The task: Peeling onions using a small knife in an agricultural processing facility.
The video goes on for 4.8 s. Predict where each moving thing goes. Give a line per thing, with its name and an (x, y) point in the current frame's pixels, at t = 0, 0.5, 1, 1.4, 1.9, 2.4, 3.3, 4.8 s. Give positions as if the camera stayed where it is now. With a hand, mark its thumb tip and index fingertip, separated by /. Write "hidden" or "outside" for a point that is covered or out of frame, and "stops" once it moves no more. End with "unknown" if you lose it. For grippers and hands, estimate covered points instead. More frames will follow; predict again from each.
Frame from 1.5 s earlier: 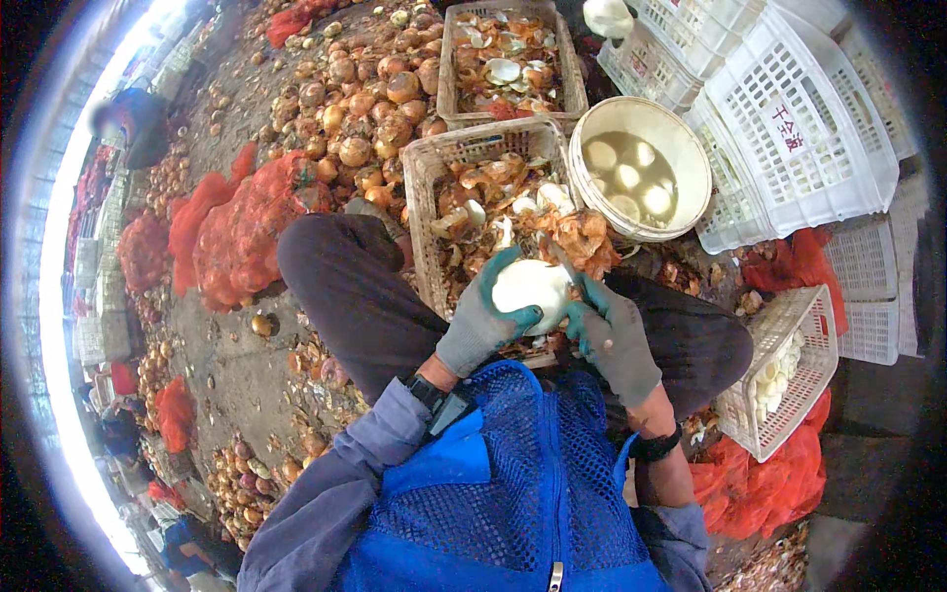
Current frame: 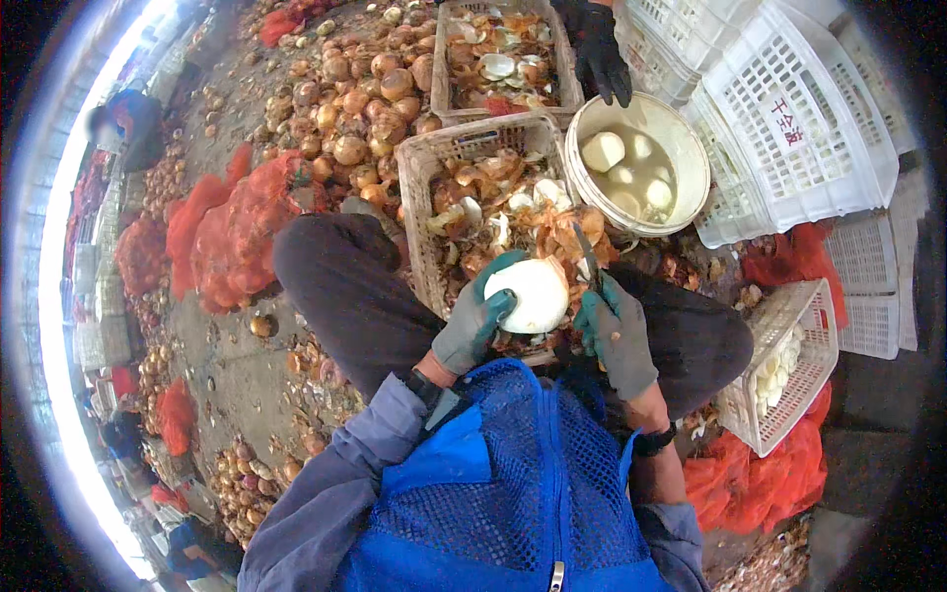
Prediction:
peeled white onion: (528, 296) (532, 306) (534, 298) (561, 294) (530, 301) (539, 291) (509, 282) (517, 286)
small knife with wooden handle: (592, 271) (596, 259) (586, 265) (632, 251) (595, 245) (601, 239) (565, 260) (584, 258)
left hand: (514, 292)/(521, 262) (524, 307)/(527, 267) (502, 286)/(533, 263) (524, 298)/(528, 257) (518, 288)/(528, 263) (526, 276)/(533, 260) (468, 277)/(500, 241) (475, 264)/(521, 256)
right hand: (587, 297)/(585, 294) (575, 287)/(582, 293) (569, 284)/(564, 284) (605, 260)/(603, 269) (579, 266)/(584, 266) (586, 260)/(590, 261) (570, 277)/(573, 263) (594, 281)/(604, 248)

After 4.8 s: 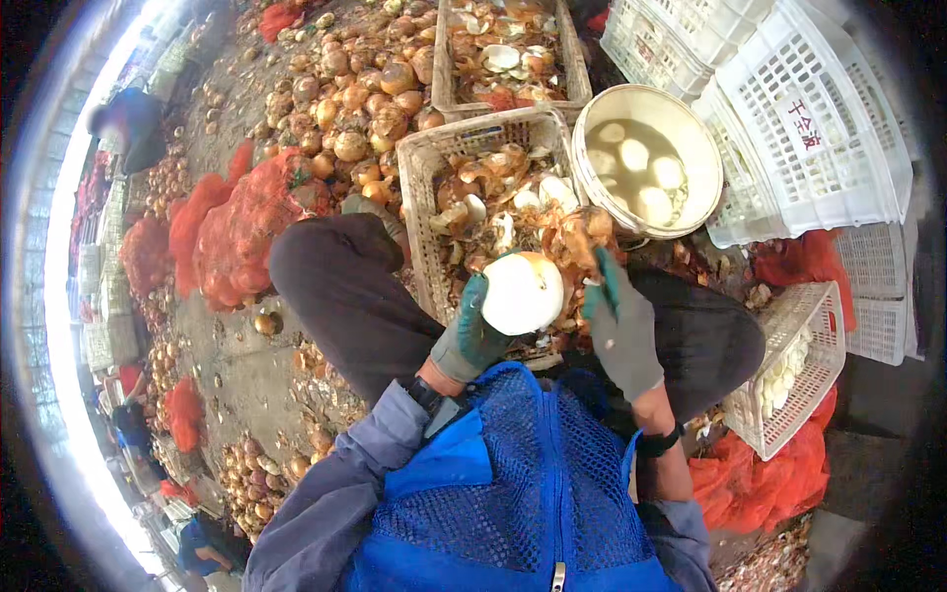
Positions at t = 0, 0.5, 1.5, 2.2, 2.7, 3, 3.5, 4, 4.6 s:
peeled white onion: (521, 293) (524, 300) (538, 313) (539, 312) (532, 299) (537, 305) (548, 304) (621, 183) hidden
small knife with wooden handle: (592, 263) (559, 292) (589, 283) (608, 284) (611, 284) (605, 284) (609, 273) (624, 284) (626, 260)
left hand: (477, 272)/(526, 260) (490, 276)/(528, 262) (510, 295)/(539, 268) (546, 332)/(530, 259) (498, 284)/(529, 256) (544, 327)/(521, 249) (555, 330)/(529, 252) (634, 179)/(599, 144) (518, 134)/(506, 118)
right hand: (601, 288)/(612, 253) (565, 328)/(567, 286) (593, 313)/(590, 285) (595, 304)/(611, 271) (598, 290)/(611, 266) (601, 304)/(616, 269) (600, 293)/(591, 294) (609, 305)/(595, 311) (613, 285)/(601, 285)

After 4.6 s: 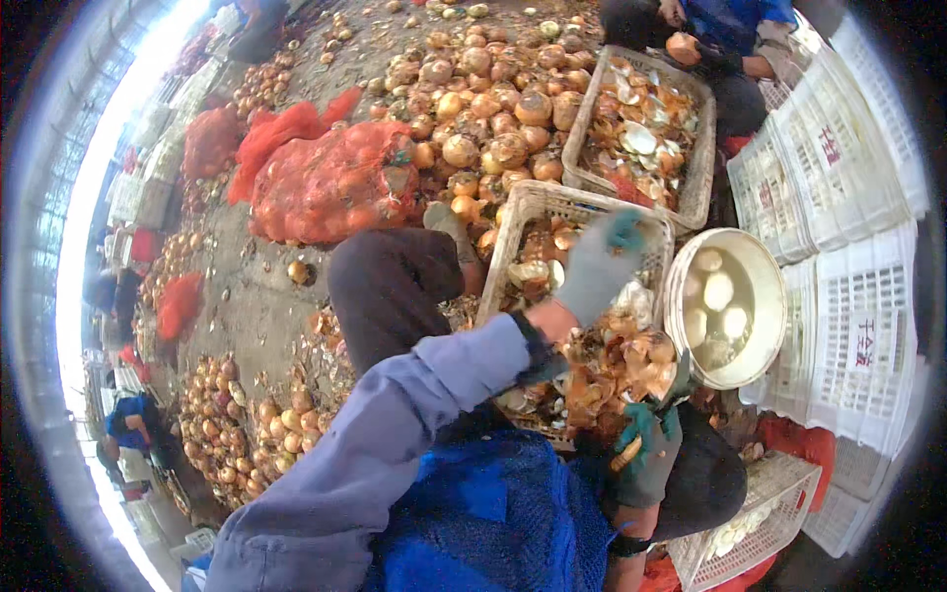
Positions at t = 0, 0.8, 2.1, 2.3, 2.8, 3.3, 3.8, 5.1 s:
small knife with wooden handle: (670, 397) (609, 367) (608, 375) (609, 373) (621, 344) (627, 337) (636, 329) (611, 360)
brown-skinned onion: hidden hidden (518, 156) (521, 158) (501, 154) (583, 259) (588, 338) (575, 350)
left hand: (638, 241)/(633, 218) (488, 198)/(474, 187) (530, 172)/(511, 139) (539, 173)/(515, 143) (494, 146)/(499, 142) (562, 257)/(573, 254) (596, 365)/(585, 300) (571, 350)/(578, 334)
right hand: (649, 413)/(639, 407) (592, 389)/(595, 388) (587, 387)/(599, 389) (590, 385)/(598, 390) (593, 371)/(600, 366) (579, 290)/(613, 262) (622, 350)/(608, 361) (584, 389)/(620, 350)

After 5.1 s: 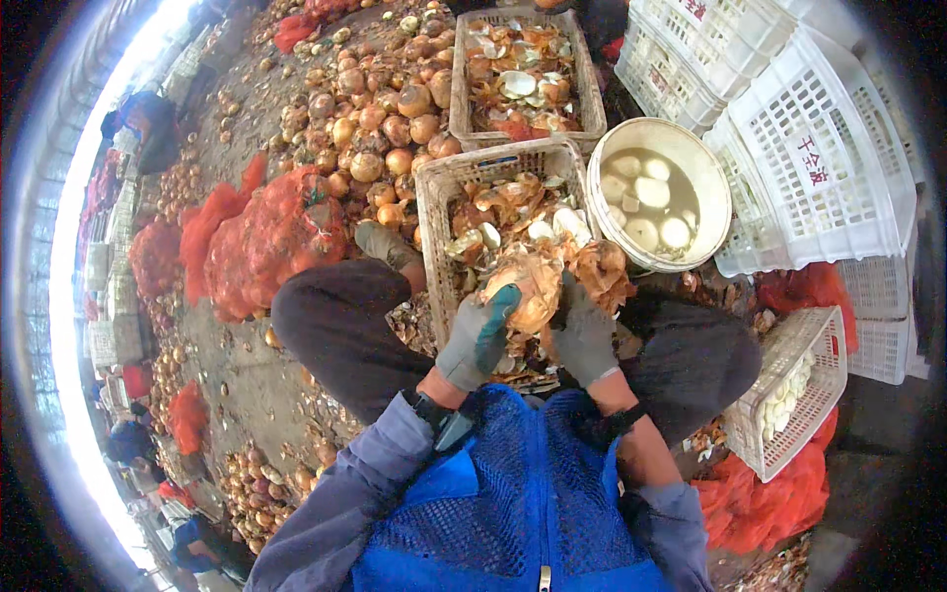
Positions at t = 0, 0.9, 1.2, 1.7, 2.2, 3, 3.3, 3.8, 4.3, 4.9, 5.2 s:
small knife with wooden handle: (567, 289) hidden hidden hidden (576, 278) (593, 276) (590, 278) (618, 272) (598, 297) (611, 296) (597, 329)
brown-skinned onion: (522, 292) (513, 292) (514, 294) (517, 297) (522, 304) (518, 306) (515, 315) (512, 326) (530, 333) stops
left hand: (515, 292)/(521, 277) (482, 290)/(513, 271) (515, 311)/(515, 276) (519, 295)/(518, 272) (506, 309)/(529, 290) (467, 287)/(522, 278) (483, 301)/(532, 287) (541, 362)/(540, 304) (526, 342)/(544, 296) (495, 290)/(547, 290) (503, 306)/(539, 293)
right hand: (555, 326)/(570, 275) (546, 334)/(564, 280) (547, 342)/(562, 288) (548, 339)/(564, 278) (564, 320)/(573, 266) (575, 301)/(572, 293) (575, 302)/(567, 294) (592, 302)/(594, 284) (586, 321)/(589, 318) (601, 333)/(606, 316) (622, 369)/(619, 349)

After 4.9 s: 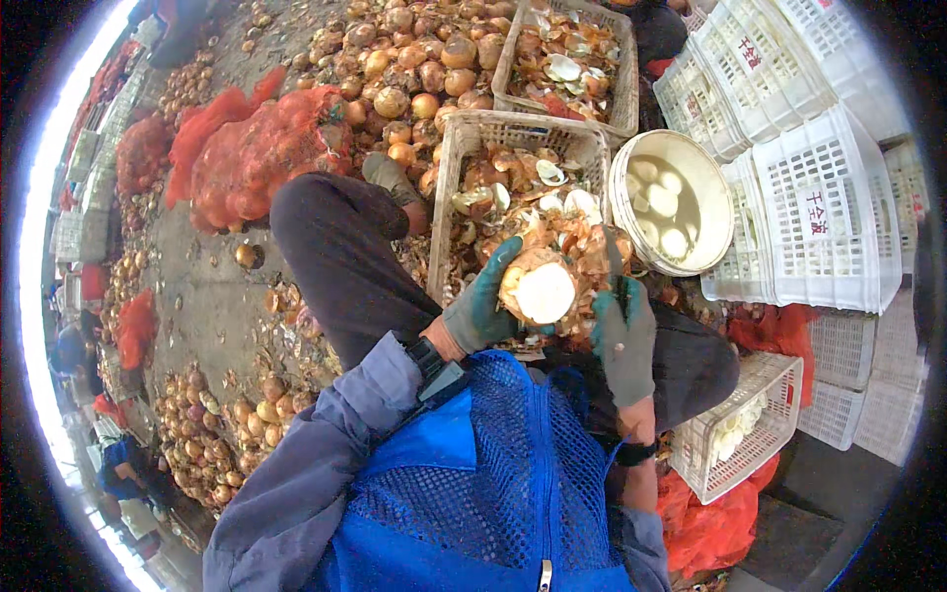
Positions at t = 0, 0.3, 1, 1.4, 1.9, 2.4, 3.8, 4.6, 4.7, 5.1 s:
small knife with wooden handle: (616, 275) (597, 302) (591, 319) (581, 311) (582, 297) (571, 299) (559, 287) (561, 283) (561, 283) (544, 275)
brown-skinned onion: (539, 289) (535, 286) (538, 305) (537, 292) (538, 284) (539, 277) (524, 260) (529, 254) (529, 254) (523, 241)
left hand: (509, 240)/(557, 255) (516, 256)/(552, 253) (535, 261)/(566, 280) (530, 256)/(560, 271) (524, 259)/(553, 259) (540, 272)/(552, 253) (503, 235)/(528, 231) (523, 256)/(537, 225) (536, 280)/(540, 232) (511, 234)/(520, 216)
right hand: (600, 307)/(606, 293) (612, 348)/(615, 326) (609, 352)/(610, 338) (591, 345)/(581, 345) (591, 319)/(584, 322) (577, 306)/(567, 338) (576, 318)/(577, 310) (570, 312)/(569, 305) (570, 314)/(568, 306) (544, 303)/(536, 310)

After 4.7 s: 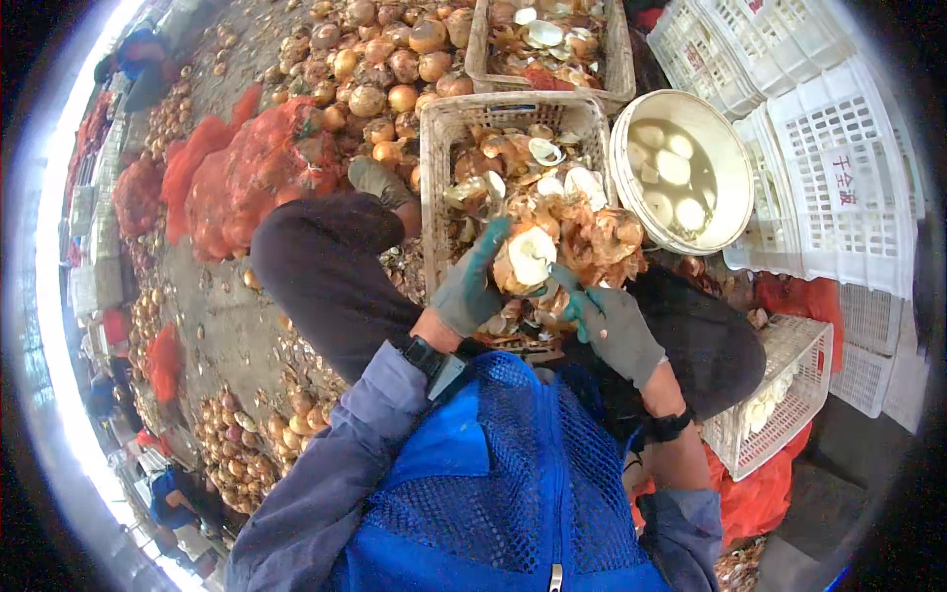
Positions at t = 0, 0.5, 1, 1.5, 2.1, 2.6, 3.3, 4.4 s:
small knife with wooden handle: (565, 280) (545, 275) (540, 299) (592, 266) (585, 235) (600, 257) (573, 283) (566, 279)
brown-skinned onion: (524, 256) (516, 242) (511, 250) (551, 269) (527, 237) (522, 240) (523, 251) (520, 253)
left hand: (534, 285)/(533, 230) (500, 239)/(510, 213) (464, 223)/(518, 216) (568, 298)/(563, 211) (515, 237)/(526, 232) (520, 247)/(514, 204) (540, 266)/(506, 207) (534, 256)/(518, 218)
right hand: (578, 313)/(576, 303) (547, 307)/(541, 312) (554, 329)/(558, 314) (591, 280)/(587, 263) (559, 266)/(558, 258) (596, 308)/(601, 280) (575, 335)/(589, 309) (562, 308)/(574, 281)

